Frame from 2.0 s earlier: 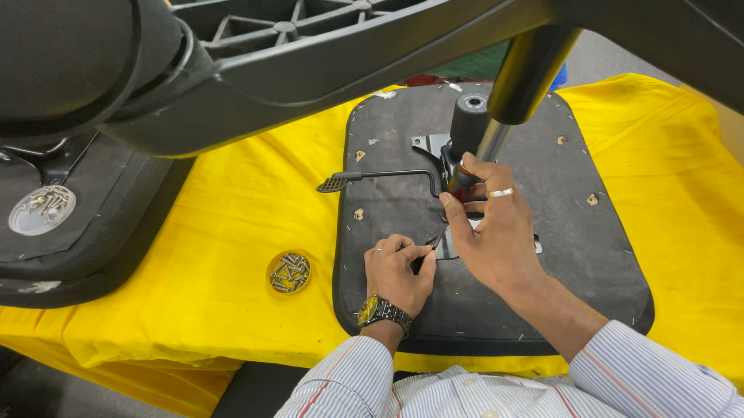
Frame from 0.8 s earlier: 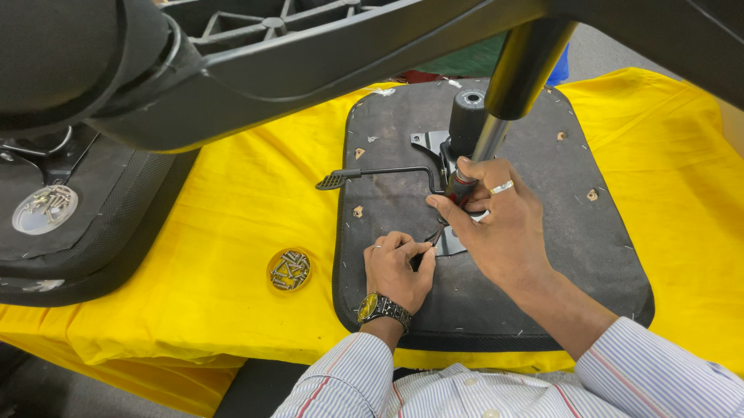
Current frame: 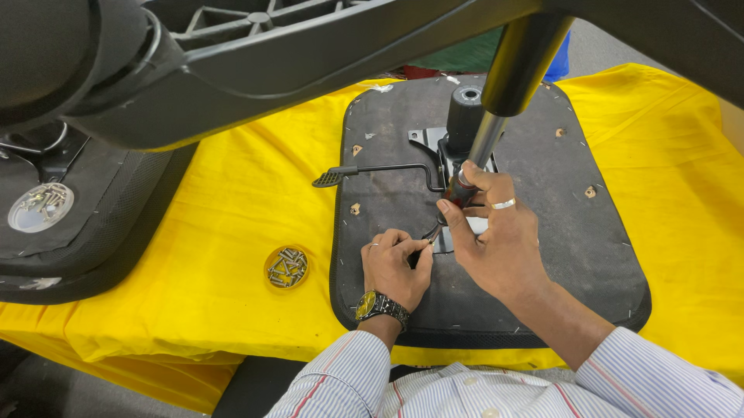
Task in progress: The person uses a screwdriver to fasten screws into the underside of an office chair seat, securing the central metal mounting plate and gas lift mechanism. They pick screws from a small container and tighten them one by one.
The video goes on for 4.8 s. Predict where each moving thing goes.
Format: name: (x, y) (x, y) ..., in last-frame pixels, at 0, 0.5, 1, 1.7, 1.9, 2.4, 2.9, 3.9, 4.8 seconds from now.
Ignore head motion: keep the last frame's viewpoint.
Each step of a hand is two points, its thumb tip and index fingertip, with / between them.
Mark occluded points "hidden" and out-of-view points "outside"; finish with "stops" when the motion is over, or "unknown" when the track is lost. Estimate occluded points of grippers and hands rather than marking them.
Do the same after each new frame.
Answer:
red and black screwdriver: (456, 197) (456, 196) (437, 196) (448, 190) (445, 189) (456, 185) (449, 185) (525, 219) (546, 344)
right hand: (443, 207)/(468, 170) (438, 204)/(466, 171) (434, 205)/(442, 162) (441, 199)/(458, 163) (433, 198)/(450, 163) (445, 192)/(468, 154) (438, 190)/(459, 155) (521, 231)/(524, 191) (503, 275)/(500, 242)

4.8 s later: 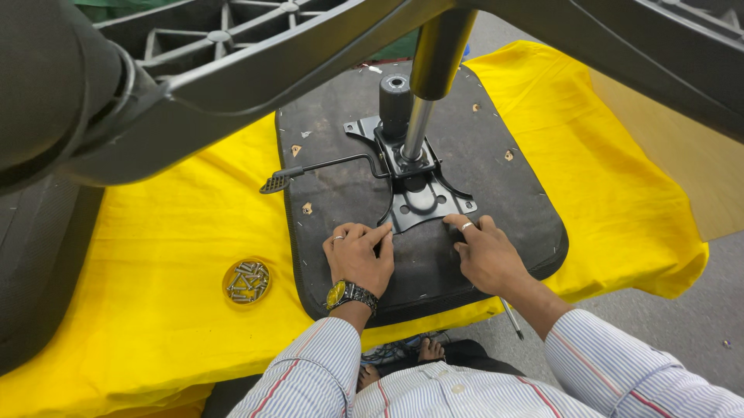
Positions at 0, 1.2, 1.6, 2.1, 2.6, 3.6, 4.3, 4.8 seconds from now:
red and black screwdriver: (502, 300) (488, 284) (486, 274) (494, 276) (495, 276) (498, 281) (493, 276) (490, 275)
left hand: (388, 237)/(388, 228) (324, 259)/(321, 252) (239, 306)/(235, 300) (228, 305)/(225, 299) (245, 297)/(229, 299) (245, 278)/(221, 304) (269, 262)/(263, 260) (238, 252)/(223, 244)
right hand: (458, 246)/(450, 217) (460, 244)/(445, 234) (461, 244)/(442, 245) (455, 240)/(446, 248) (449, 229)/(446, 244) (452, 235)/(449, 246) (450, 237)/(444, 243) (446, 236)/(438, 241)

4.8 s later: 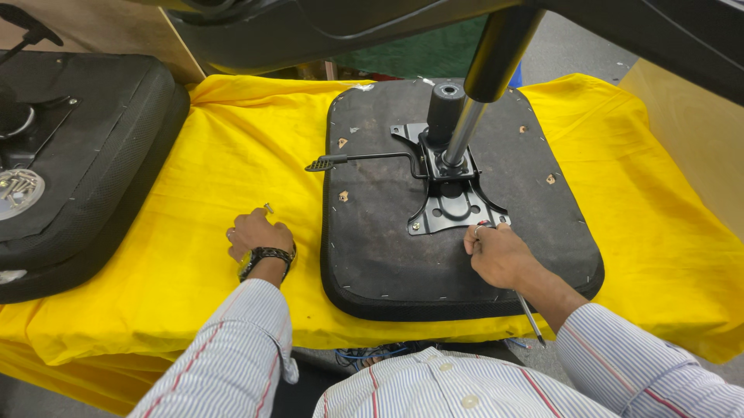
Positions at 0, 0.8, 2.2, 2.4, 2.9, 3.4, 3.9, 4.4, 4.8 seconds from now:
red and black screwdriver: (520, 297) (487, 239) (509, 168) (508, 168) (497, 189) (510, 192) (546, 188) (583, 191) (581, 212)
office chair seat with gas lift and base: (456, 193) (456, 193) (460, 196) (460, 196) (456, 195) (461, 198) (484, 199) (504, 206) (506, 212)
left hand: (276, 227)/(264, 217) (382, 223)/(379, 220) (418, 228)/(427, 222) (419, 219)/(421, 210) (356, 211)/(324, 223) (371, 215)/(328, 231) (412, 235)/(371, 256) (476, 287)/(461, 300) (486, 320)/(477, 329)
right hand: (479, 249)/(471, 253) (463, 205)/(452, 201) (460, 117)/(483, 119) (459, 121)/(482, 129) (459, 111)/(477, 127) (470, 109)/(479, 126) (513, 101)/(523, 116) (554, 109)/(562, 128) (556, 126)/(565, 141)

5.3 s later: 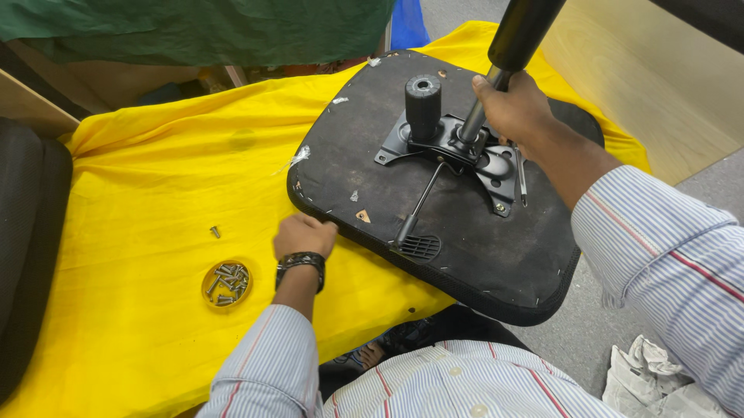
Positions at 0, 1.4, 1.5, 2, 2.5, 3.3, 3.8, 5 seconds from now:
red and black screwdriver: (517, 156) (537, 190) (522, 199) (469, 219) (472, 209) (469, 207) (464, 206) (467, 180)
small metal screw: (215, 231) (215, 231) (215, 231) hidden hidden hidden (342, 186) (386, 178)
left hand: (329, 229)/(322, 232) (355, 217)/(351, 208) (375, 233)/(368, 220) (235, 216)/(218, 214) (216, 236)/(204, 241) (336, 176)/(333, 168) (345, 192)/(343, 183) (389, 181)/(384, 170)
right hand: (477, 81)/(489, 93) (489, 147)/(493, 138) (473, 162)/(472, 150) (437, 188)/(443, 168) (444, 189)/(457, 192) (442, 185)/(452, 188) (438, 191)/(448, 192) (444, 162)/(451, 144)

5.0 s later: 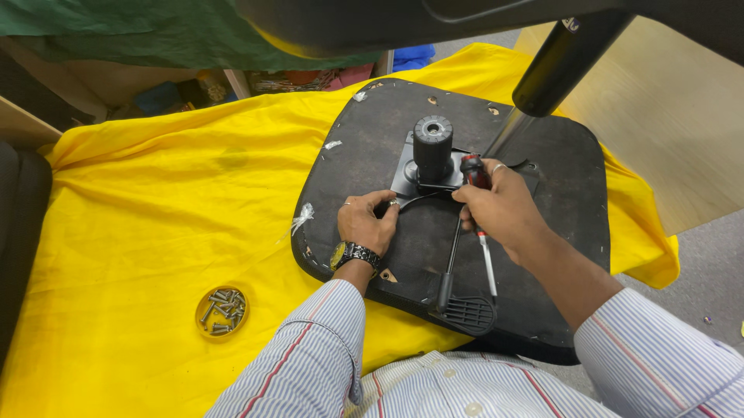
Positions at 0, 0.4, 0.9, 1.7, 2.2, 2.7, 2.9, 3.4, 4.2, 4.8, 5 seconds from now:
red and black screwdriver: (478, 209) (452, 138) (423, 143) (417, 144) (416, 142) (409, 146) (409, 148) (408, 152) (400, 150) (403, 150) (404, 143)
right hand: (456, 191)/(461, 172) (443, 139)/(469, 94) (419, 146)/(446, 108) (411, 148)/(435, 106) (409, 147)/(434, 104) (406, 150)/(421, 95) (404, 155)/(418, 107) (397, 161)/(413, 115) (395, 159)/(407, 110) (395, 155)/(412, 111) (394, 144)/(413, 99)

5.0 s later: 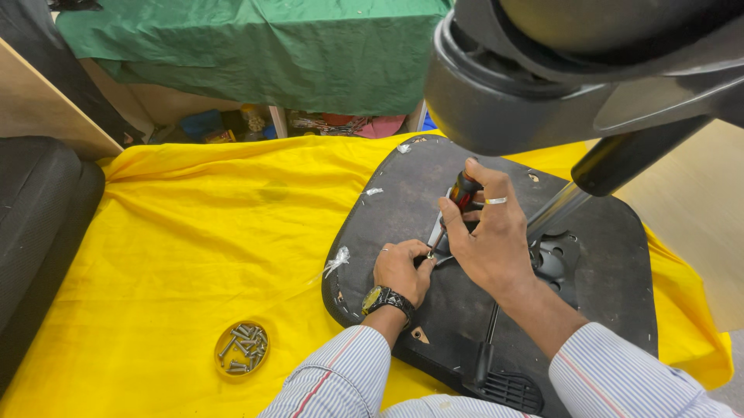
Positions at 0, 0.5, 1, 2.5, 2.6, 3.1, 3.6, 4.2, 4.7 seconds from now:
right hand: (445, 203)/(472, 164) (447, 221)/(469, 182) (451, 214)/(475, 176) (446, 210)/(474, 177) (451, 207)/(477, 170) (451, 210)/(474, 172) (444, 212)/(466, 170) (437, 208)/(463, 174) (453, 208)/(475, 174)

